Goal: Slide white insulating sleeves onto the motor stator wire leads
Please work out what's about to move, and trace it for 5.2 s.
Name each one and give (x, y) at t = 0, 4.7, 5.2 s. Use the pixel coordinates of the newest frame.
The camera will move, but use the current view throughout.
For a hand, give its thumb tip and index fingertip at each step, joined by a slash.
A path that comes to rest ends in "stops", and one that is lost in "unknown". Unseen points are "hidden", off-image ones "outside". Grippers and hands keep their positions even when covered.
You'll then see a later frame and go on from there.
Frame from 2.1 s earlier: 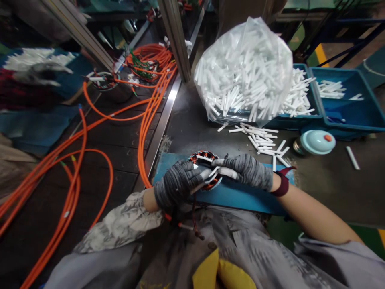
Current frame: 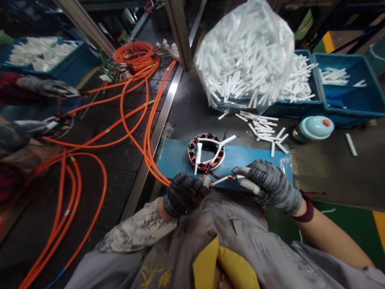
left hand: (210, 186)/(210, 178) (253, 194)/(246, 182) (209, 152)/(211, 135)

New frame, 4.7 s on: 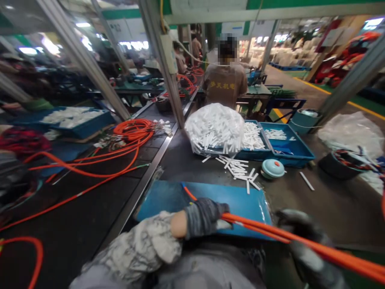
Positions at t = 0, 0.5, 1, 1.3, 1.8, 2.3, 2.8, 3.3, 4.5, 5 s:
left hand: (232, 230)/(226, 219) (192, 190)/(194, 175) (161, 177)/(162, 168) (172, 178)/(175, 173) (174, 181)/(178, 178) (175, 182)/(178, 180) stops

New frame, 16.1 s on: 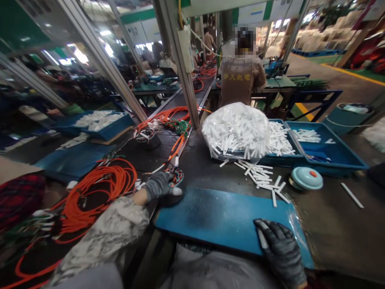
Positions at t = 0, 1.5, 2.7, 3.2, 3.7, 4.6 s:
white insulating sleeve: hidden hidden (216, 196) (216, 196) (212, 195) (207, 196)
right hand: (264, 232)/(257, 221) (238, 201)/(233, 185) (218, 200)/(212, 195) (220, 202)/(215, 201) (212, 197)/(213, 197) (212, 201)/(210, 192)

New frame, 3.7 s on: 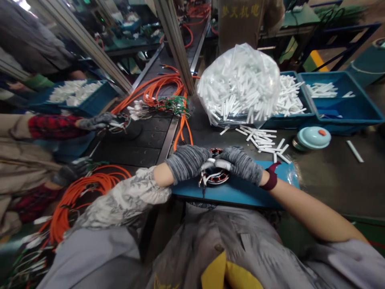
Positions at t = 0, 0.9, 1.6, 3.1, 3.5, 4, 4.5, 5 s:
motor stator with orange cables: (215, 167) (211, 169) (215, 167) (214, 160) stops
white insulating sleeve: (212, 161) (207, 162) (219, 166) (209, 148) stops
white insulating sleeve: hidden hidden hidden hidden hidden hidden (252, 164) (227, 164)
left hand: (212, 162)/(205, 159) (200, 165)/(190, 164) (195, 171)/(202, 156) (207, 164)/(213, 160) (212, 172)/(215, 161) (213, 179)/(216, 160) (208, 164)/(218, 158) (209, 164)/(219, 160)
right hand: (213, 163)/(213, 164) (212, 166)/(210, 159) (217, 190)/(212, 177) (201, 189)/(200, 182) (239, 172)/(232, 173) (271, 159)/(277, 162) (254, 168)/(249, 163) (231, 167)/(225, 159)

